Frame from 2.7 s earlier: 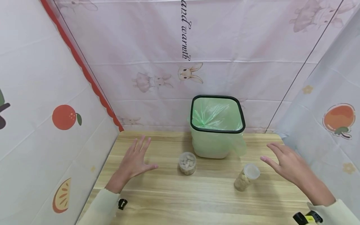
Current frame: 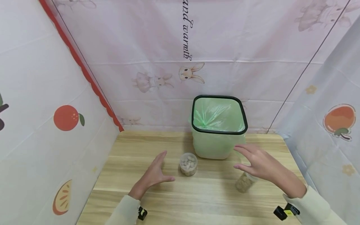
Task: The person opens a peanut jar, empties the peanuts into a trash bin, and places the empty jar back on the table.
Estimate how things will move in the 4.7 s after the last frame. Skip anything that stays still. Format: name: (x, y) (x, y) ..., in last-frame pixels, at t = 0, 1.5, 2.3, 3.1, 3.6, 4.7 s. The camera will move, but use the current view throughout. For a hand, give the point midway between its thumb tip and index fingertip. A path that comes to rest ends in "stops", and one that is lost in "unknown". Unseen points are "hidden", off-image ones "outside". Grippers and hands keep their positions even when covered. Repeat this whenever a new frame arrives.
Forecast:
left hand: (168, 164) (178, 166) (182, 165) (184, 164) stops
right hand: (232, 156) (210, 158) (199, 159) (193, 158) (189, 160) (182, 164)

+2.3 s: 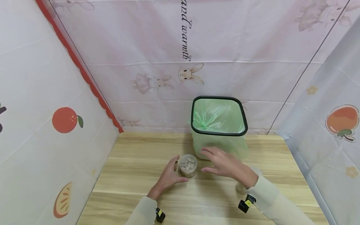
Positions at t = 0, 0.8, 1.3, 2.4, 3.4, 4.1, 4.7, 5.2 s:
round clear plastic lid: (188, 163) (188, 163) (188, 163) (187, 163) (186, 164) (189, 164) (193, 163) (197, 163)
left hand: (181, 167) (183, 166) (186, 165) (185, 165) (186, 165) (186, 166) (190, 166) (192, 166)
right hand: (199, 161) (193, 160) (188, 161) (182, 165) (182, 165) (185, 165) (189, 165) (193, 165)

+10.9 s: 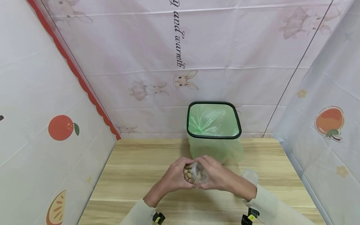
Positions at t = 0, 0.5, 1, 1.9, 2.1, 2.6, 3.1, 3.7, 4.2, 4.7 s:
right hand: (194, 173) (194, 173) (196, 165) (196, 170) (196, 171) (195, 171) (195, 166) (194, 168) (195, 171) (195, 173)

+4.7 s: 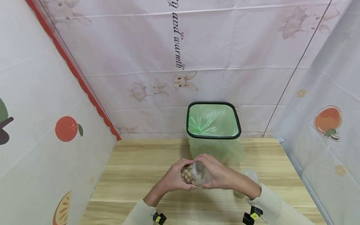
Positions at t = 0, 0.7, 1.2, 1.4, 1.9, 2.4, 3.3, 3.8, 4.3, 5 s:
clear plastic jar of peanuts: (191, 174) (191, 176) (191, 177) (191, 177) (192, 173) (192, 172) (192, 173) (192, 169) (191, 166) (186, 160)
round clear plastic lid: (201, 173) (202, 175) (203, 176) (202, 176) (203, 168) (203, 168) (207, 167) (212, 167) (215, 170) (214, 181)
left hand: (193, 174) (194, 175) (193, 176) (193, 176) (195, 173) (194, 173) (193, 172) (190, 169) (188, 166) (183, 162)
right hand: (195, 174) (196, 177) (197, 178) (197, 178) (195, 166) (195, 167) (199, 167) (204, 166) (208, 169) (208, 180)

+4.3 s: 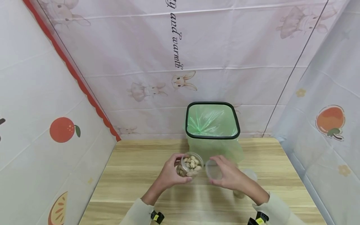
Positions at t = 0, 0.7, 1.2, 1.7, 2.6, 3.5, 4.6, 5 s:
clear plastic jar of peanuts: (190, 166) (185, 160) (181, 157) (178, 155) (176, 149) (174, 144) (174, 137) (174, 135)
round clear plastic lid: (214, 170) (214, 181) (214, 189) (216, 193) (216, 194) stops
left hand: (187, 166) (182, 162) (178, 159) (176, 156) (172, 150) (170, 145) (170, 139) (171, 137)
right hand: (207, 169) (207, 181) (210, 187) (211, 193) (211, 195) (206, 177) (229, 137) (235, 125)

